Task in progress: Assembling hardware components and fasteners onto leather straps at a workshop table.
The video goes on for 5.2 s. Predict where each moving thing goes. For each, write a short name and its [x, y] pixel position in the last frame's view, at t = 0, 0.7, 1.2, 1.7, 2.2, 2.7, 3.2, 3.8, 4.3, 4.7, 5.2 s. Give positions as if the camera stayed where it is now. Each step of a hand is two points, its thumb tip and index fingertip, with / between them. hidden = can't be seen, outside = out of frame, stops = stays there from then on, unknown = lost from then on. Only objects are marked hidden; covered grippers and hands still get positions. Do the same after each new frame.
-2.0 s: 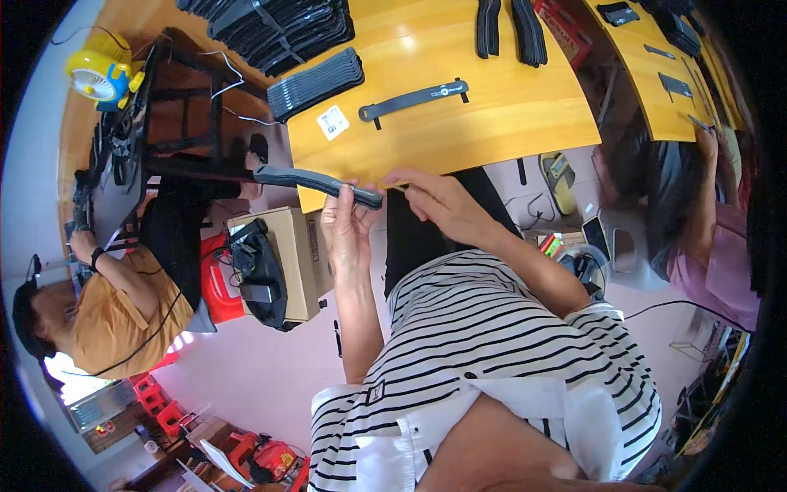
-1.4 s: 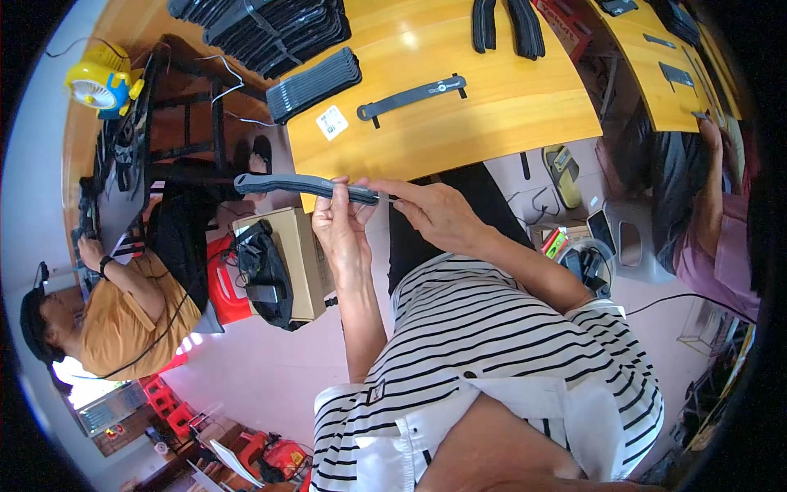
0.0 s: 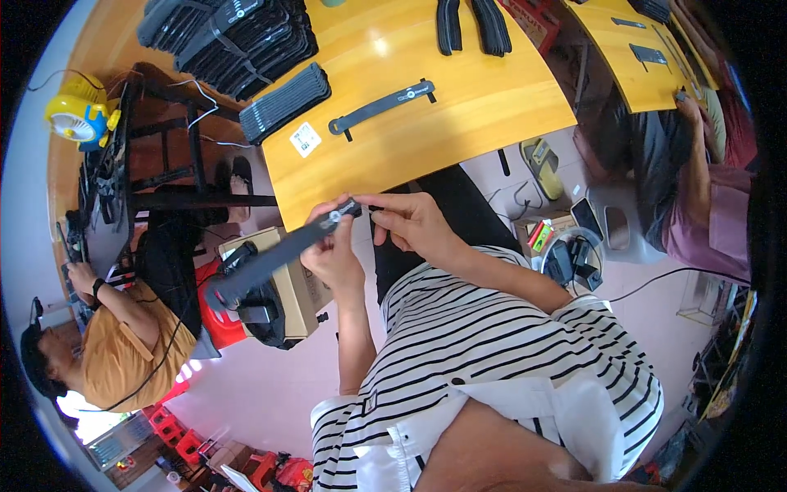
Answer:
small stack of black straps: [285, 251] [306, 200] [322, 200] [334, 196] [374, 199] [404, 197] [423, 215] [293, 215] [313, 184] stops
black strap with white logo: hidden hidden hidden hidden hidden hidden [459, 137] [531, 73] [495, 97] [394, 190] [403, 182]
yellow-handled awl: [379, 209] [377, 219] [379, 221] [388, 224] [410, 218] [433, 211] hidden hidden [551, 98] [487, 168] [497, 166]
left hand: [353, 215]/[336, 204] [326, 208]/[340, 200] [354, 220]/[353, 199] [363, 226]/[365, 202] [399, 261]/[403, 226] [408, 246]/[418, 219] [408, 269]/[421, 247] [303, 225]/[319, 218] [330, 213]/[355, 225] [379, 180]/[391, 174] [389, 176]/[393, 171]
right hand: [377, 215]/[358, 197] [381, 221]/[361, 210] [386, 223]/[362, 208] [391, 231]/[375, 220] [406, 262]/[411, 253] [414, 228]/[425, 219] [481, 77]/[485, 98] [565, 41]/[575, 60] [537, 101]/[531, 89] [469, 181]/[452, 179] [474, 154]/[464, 155]

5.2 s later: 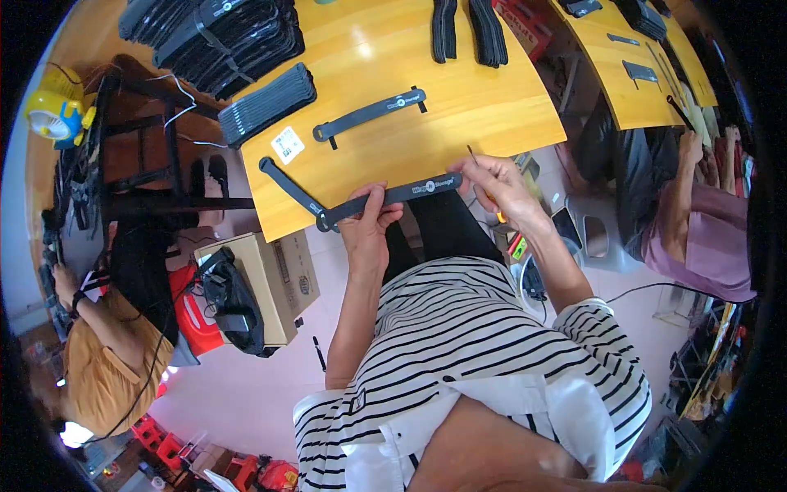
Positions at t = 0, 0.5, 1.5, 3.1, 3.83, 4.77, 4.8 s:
black strap with white logo: [390, 196] [397, 182] [371, 122] stops
yellow-handled awl: [487, 182] [484, 161] [443, 95] [438, 96] [435, 94] stops
left hand: [376, 189]/[379, 183] [372, 180]/[374, 174] [321, 140]/[320, 142] [319, 140]/[318, 146] [320, 136]/[319, 144] [312, 140]/[309, 142] [308, 140]/[306, 143]
right hand: [465, 169]/[453, 169] [457, 162]/[458, 166] [426, 102]/[432, 107] stops

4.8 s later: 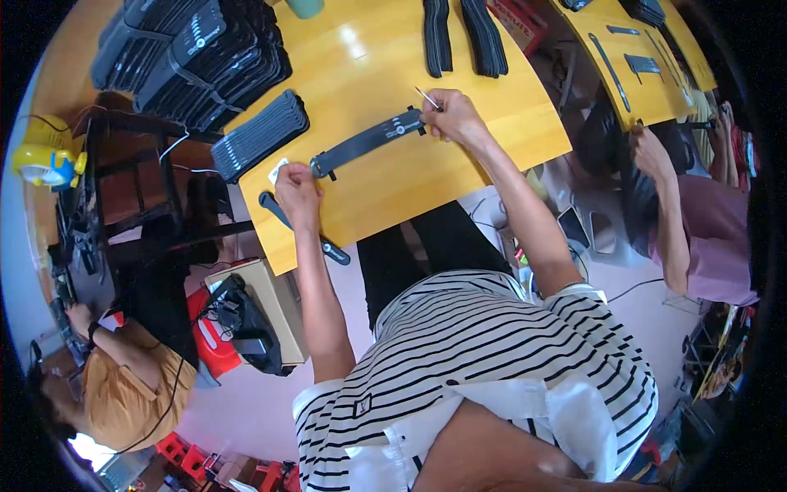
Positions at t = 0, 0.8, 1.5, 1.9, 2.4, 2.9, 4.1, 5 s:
small stack of black straps: [296, 228] [296, 228] [302, 225] [311, 247] [303, 249] [272, 265] [278, 269] [415, 299]
yellow-handled awl: [434, 103] hidden hidden [383, 261] [407, 246] [371, 257] hidden hidden
left hand: [306, 166]/[305, 170] [376, 169]/[342, 137] [311, 218]/[286, 228] [319, 229]/[313, 231] [321, 241]/[328, 230] [304, 252]/[305, 240] [340, 241]/[323, 232] [376, 251]/[383, 235]
right hand: [424, 115]/[429, 118] [423, 135]/[420, 112] [429, 208]/[424, 196] [376, 267]/[374, 247] [389, 227]/[369, 223] [370, 253]/[345, 230] [377, 242]/[350, 226] [386, 240]/[370, 220]

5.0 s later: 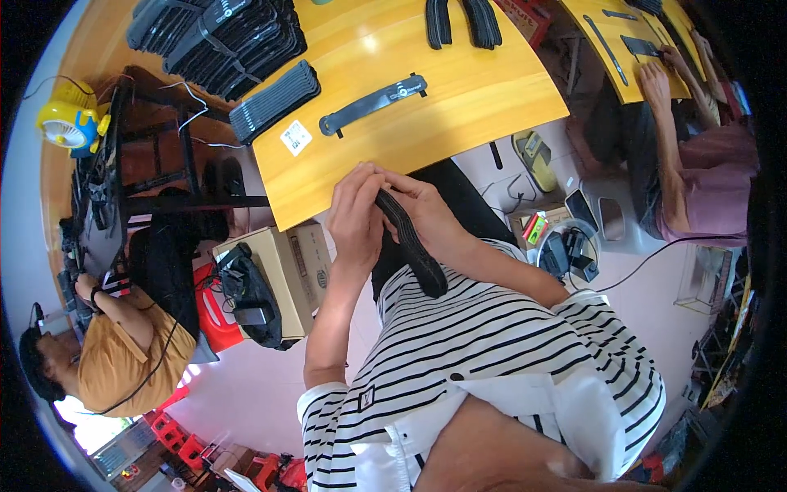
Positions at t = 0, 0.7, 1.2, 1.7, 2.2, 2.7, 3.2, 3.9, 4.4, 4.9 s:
small stack of black straps: [409, 244] [394, 232] [295, 171] [332, 170] [359, 172] [359, 172] [387, 165] [339, 237] [304, 183] [288, 187]
black strap with white logo: hidden hidden hidden hidden hidden hidden hidden [570, 2] [551, 110] [484, 156]
yellow-handled awl: hidden [403, 210] [397, 187] [401, 201] [423, 196] [419, 190] [426, 182] [531, 124] [609, 85] [560, 135]
left hand: [374, 197]/[380, 177] [379, 189]/[374, 176] [337, 174]/[334, 161] [356, 180]/[365, 170] [379, 195]/[386, 177] [388, 196]/[392, 179] [408, 201]/[415, 192] [336, 276]/[353, 272] [309, 194]/[306, 196] [299, 198]/[290, 196]
right hand: [385, 187]/[371, 170] [386, 185]/[373, 172] [394, 185]/[375, 168] [400, 200]/[373, 180] [408, 183]/[387, 187] [401, 201]/[399, 195] [407, 188]/[408, 177] outside [597, 70]/[591, 74] [530, 150]/[523, 138]

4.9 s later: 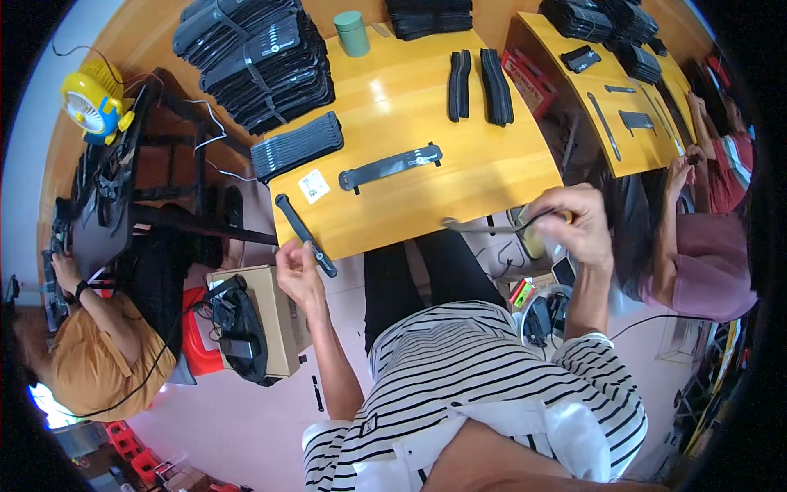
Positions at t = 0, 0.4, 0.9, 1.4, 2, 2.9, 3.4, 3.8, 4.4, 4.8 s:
black strap with white logo: [494, 229] [430, 243] [418, 246] [388, 190] [393, 176] stops
yellow-handled awl: [559, 214] [486, 225] [491, 220] [459, 168] [457, 157] [458, 159] [459, 159] [457, 160] [448, 159] [449, 158]
left hand: [311, 244]/[302, 241] [427, 247]/[431, 247] [396, 258]/[395, 257] [349, 198]/[353, 198] [346, 186]/[347, 186] [347, 186]/[345, 189] stops
right hand: [533, 226]/[529, 215] [464, 239]/[450, 222] [472, 230]/[469, 234] [443, 174]/[445, 182] [440, 163]/[443, 167] [442, 162]/[447, 168] [443, 164]/[449, 169] [442, 163]/[448, 168] stops

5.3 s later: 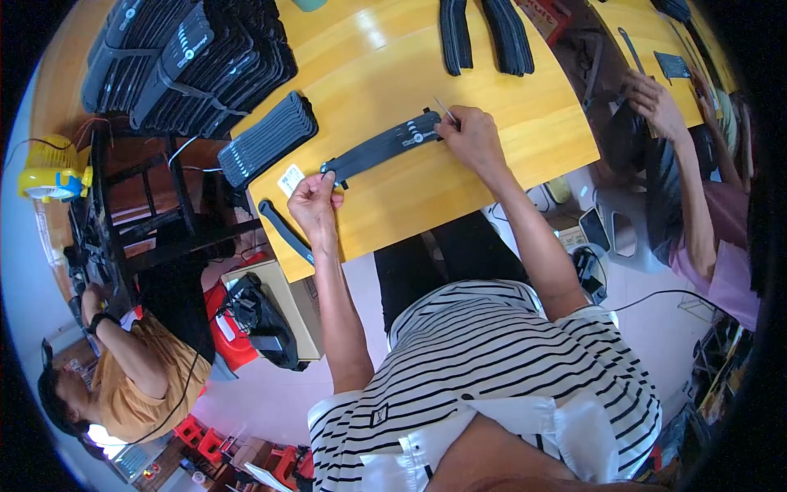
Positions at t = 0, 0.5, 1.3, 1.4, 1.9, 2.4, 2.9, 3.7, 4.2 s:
small stack of black straps: [287, 234] [287, 234] [287, 234] [287, 234] [287, 234] [287, 234] [287, 234] [287, 234] [301, 246]
yellow-handled awl: [453, 119] [451, 119] [448, 120] [448, 121] [453, 113] [462, 103] [399, 90] [401, 86] [501, 154]
left hand: [330, 172]/[327, 177] [329, 173]/[327, 179] [331, 170]/[328, 178] [332, 169]/[329, 178] [331, 168]/[321, 177] [305, 172]/[304, 169] [399, 141]/[363, 114] [321, 199]/[280, 193] [320, 244]/[306, 241]
right hand: [439, 126]/[448, 127] [438, 126]/[447, 130] [438, 124]/[449, 126] [440, 125]/[450, 125] [442, 121]/[452, 119] [449, 112]/[451, 114] [398, 96]/[403, 91] [406, 91]/[408, 88] [486, 155]/[486, 152]

